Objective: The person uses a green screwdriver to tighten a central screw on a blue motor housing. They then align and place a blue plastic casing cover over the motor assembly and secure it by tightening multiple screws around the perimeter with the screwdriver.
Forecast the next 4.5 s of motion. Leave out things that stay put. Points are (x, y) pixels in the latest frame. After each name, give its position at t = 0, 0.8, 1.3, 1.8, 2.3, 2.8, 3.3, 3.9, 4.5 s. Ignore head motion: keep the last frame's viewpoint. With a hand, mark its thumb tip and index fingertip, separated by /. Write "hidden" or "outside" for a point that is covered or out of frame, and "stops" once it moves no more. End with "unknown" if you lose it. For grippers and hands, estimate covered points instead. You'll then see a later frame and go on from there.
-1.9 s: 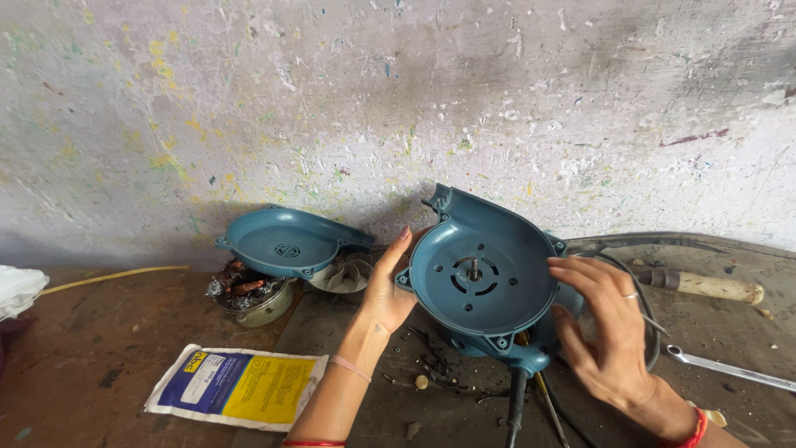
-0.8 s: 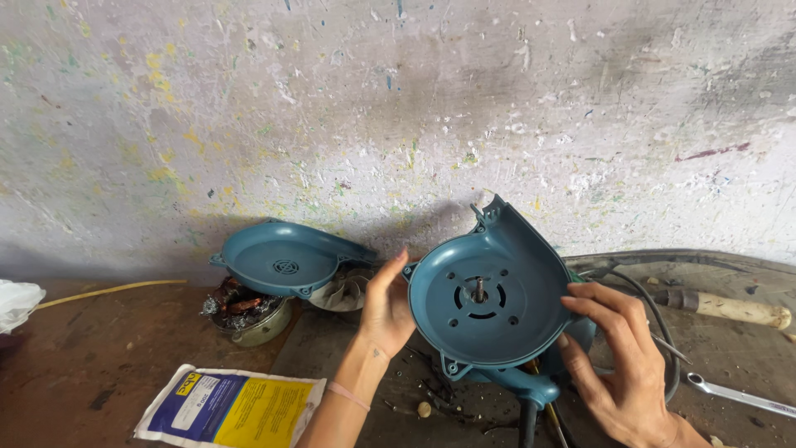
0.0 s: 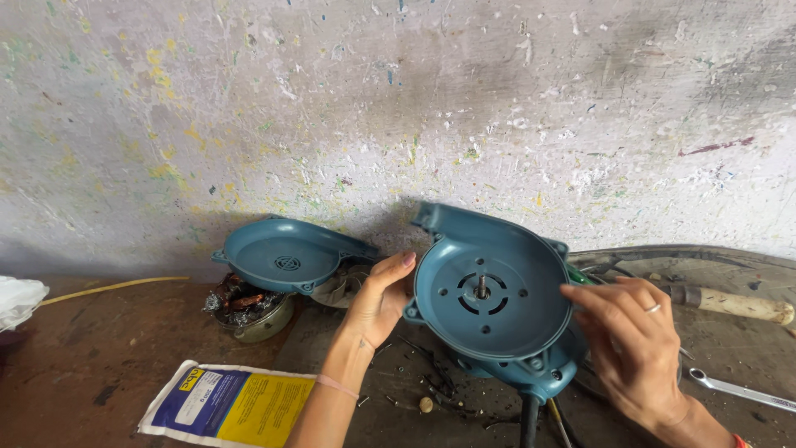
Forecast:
blue blower housing with central motor shaft: (486, 290) (481, 277) (488, 282) (483, 274) (484, 284) stops
left hand: (409, 259)/(420, 259) (410, 251)/(439, 247) (415, 252)/(448, 250) (407, 247)/(434, 241) (419, 267)/(436, 263) (425, 269)/(446, 264) (420, 268)/(443, 265) (418, 274)/(436, 275) (413, 262)/(436, 270)
right hand: (576, 315)/(570, 287) (548, 331)/(545, 283) (560, 322)/(560, 285) (563, 314)/(559, 273) (579, 329)/(555, 288) (565, 349)/(558, 304) (555, 342)/(552, 300) (562, 325)/(557, 292) (579, 342)/(551, 295)

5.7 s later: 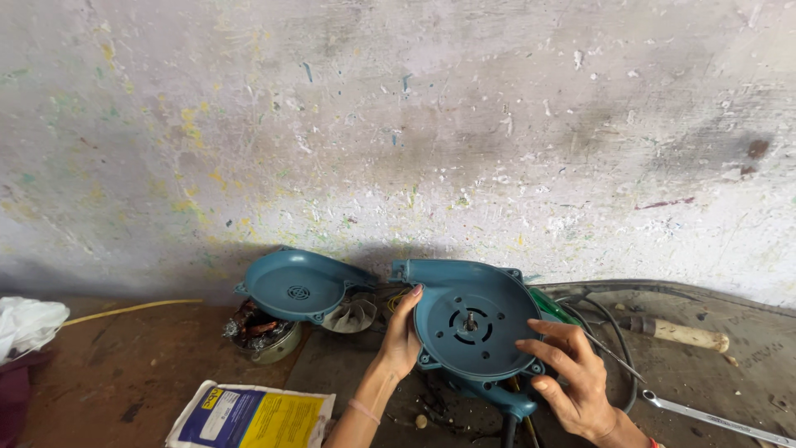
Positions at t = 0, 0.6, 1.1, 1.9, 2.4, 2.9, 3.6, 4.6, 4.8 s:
green-handled screwdriver: (572, 326) (572, 326) (572, 326) (558, 330) (533, 226) (486, 235) (491, 236) (465, 279) (483, 248)
left hand: (417, 291)/(437, 292) (420, 295)/(440, 296) (419, 297)/(436, 301) (418, 297)/(439, 298) (420, 298)/(439, 305) (421, 295)/(443, 301) (432, 314)/(449, 305) (436, 329)/(452, 303) (436, 324)/(452, 309)
right hand: (534, 378)/(524, 340) (591, 308)/(592, 300) (591, 336)/(586, 311) (568, 341)/(560, 327) (561, 217)/(548, 221) (491, 247)/(489, 245) (505, 249)/(499, 246) (470, 289)/(466, 289) (491, 262)/(484, 256)

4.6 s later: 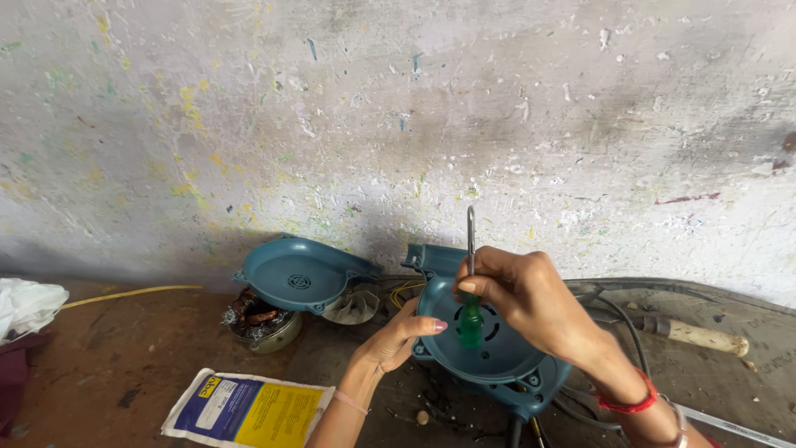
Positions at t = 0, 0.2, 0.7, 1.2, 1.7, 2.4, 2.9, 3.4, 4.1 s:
green-handled screwdriver: (471, 284) (502, 250) (503, 247) (500, 253) (484, 274) (490, 252) (487, 270) (488, 258) (490, 280)
left hand: (436, 323)/(454, 296) (437, 318)/(454, 302) (430, 310)/(450, 290) (432, 313)/(453, 292) (430, 311)/(451, 292) (429, 309)/(453, 294) stops
right hand: (474, 283)/(470, 282) (498, 256)/(489, 249) (497, 249)/(497, 247) (491, 250)/(491, 248) (480, 276)/(479, 273) (487, 256)/(486, 248) (482, 276)/(473, 268) (484, 265)/(477, 256) (488, 287)/(486, 279)

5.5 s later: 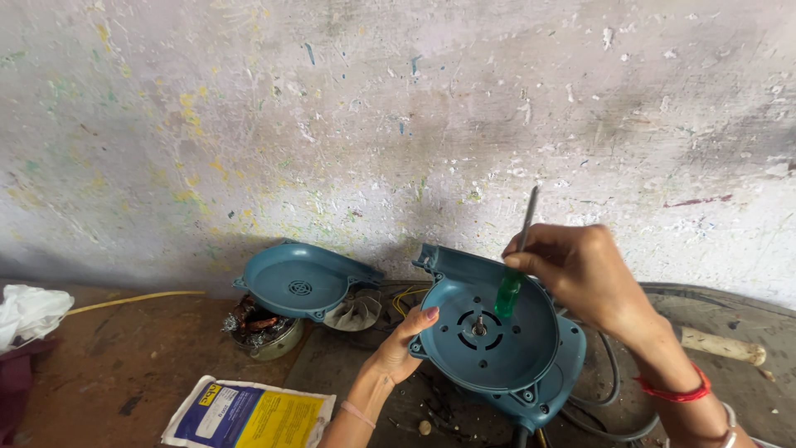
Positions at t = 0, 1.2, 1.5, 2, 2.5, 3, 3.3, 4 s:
green-handled screwdriver: (517, 259) (511, 285) (524, 268) (503, 260) (483, 271) (496, 290) (510, 282) (496, 261)
right hand: (512, 263)/(508, 254) (507, 292)/(497, 282) (512, 274)/(505, 264) (501, 266)/(496, 258) (480, 278)/(473, 268) (490, 298)/(488, 290) (504, 291)/(499, 278) (490, 269)/(485, 258)

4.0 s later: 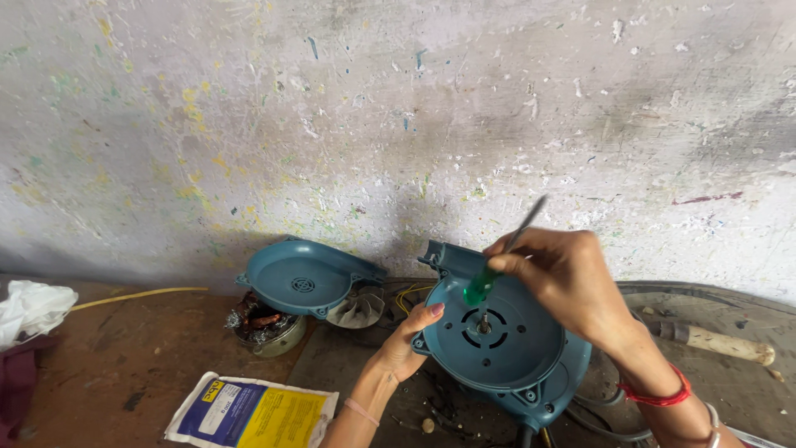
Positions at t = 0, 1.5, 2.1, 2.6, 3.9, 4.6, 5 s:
green-handled screwdriver: (502, 256) (509, 286) (497, 294) (530, 276) (491, 259) (496, 262) (516, 240)
right hand: (497, 264)/(492, 253) (500, 294)/(499, 283) (496, 305)/(491, 295) (524, 288)/(512, 271) (491, 261)/(483, 260) (492, 269)/(492, 266) (510, 248)/(503, 239)

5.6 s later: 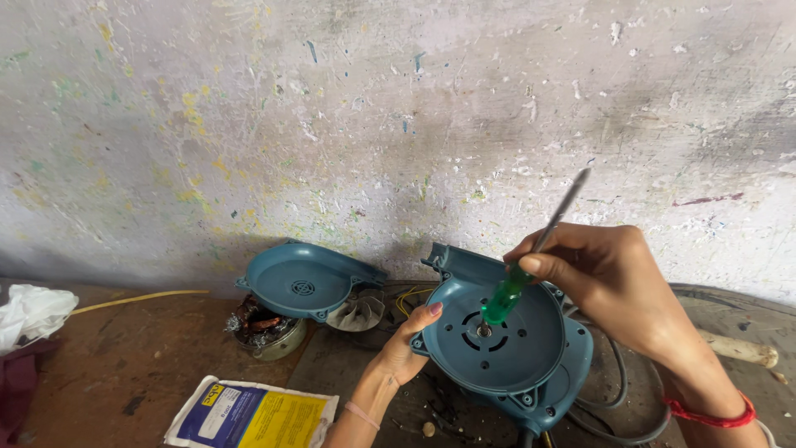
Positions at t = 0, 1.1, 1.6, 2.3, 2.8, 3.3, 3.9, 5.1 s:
green-handled screwdriver: (534, 254) (516, 264) (583, 251) (600, 414) stops
right hand: (528, 262)/(516, 256) (508, 270)/(505, 259) (575, 236)/(575, 232) (550, 264)/(550, 257) (479, 332)/(477, 328) (489, 327)/(483, 323) (477, 336)/(471, 312) (575, 318)/(575, 318)

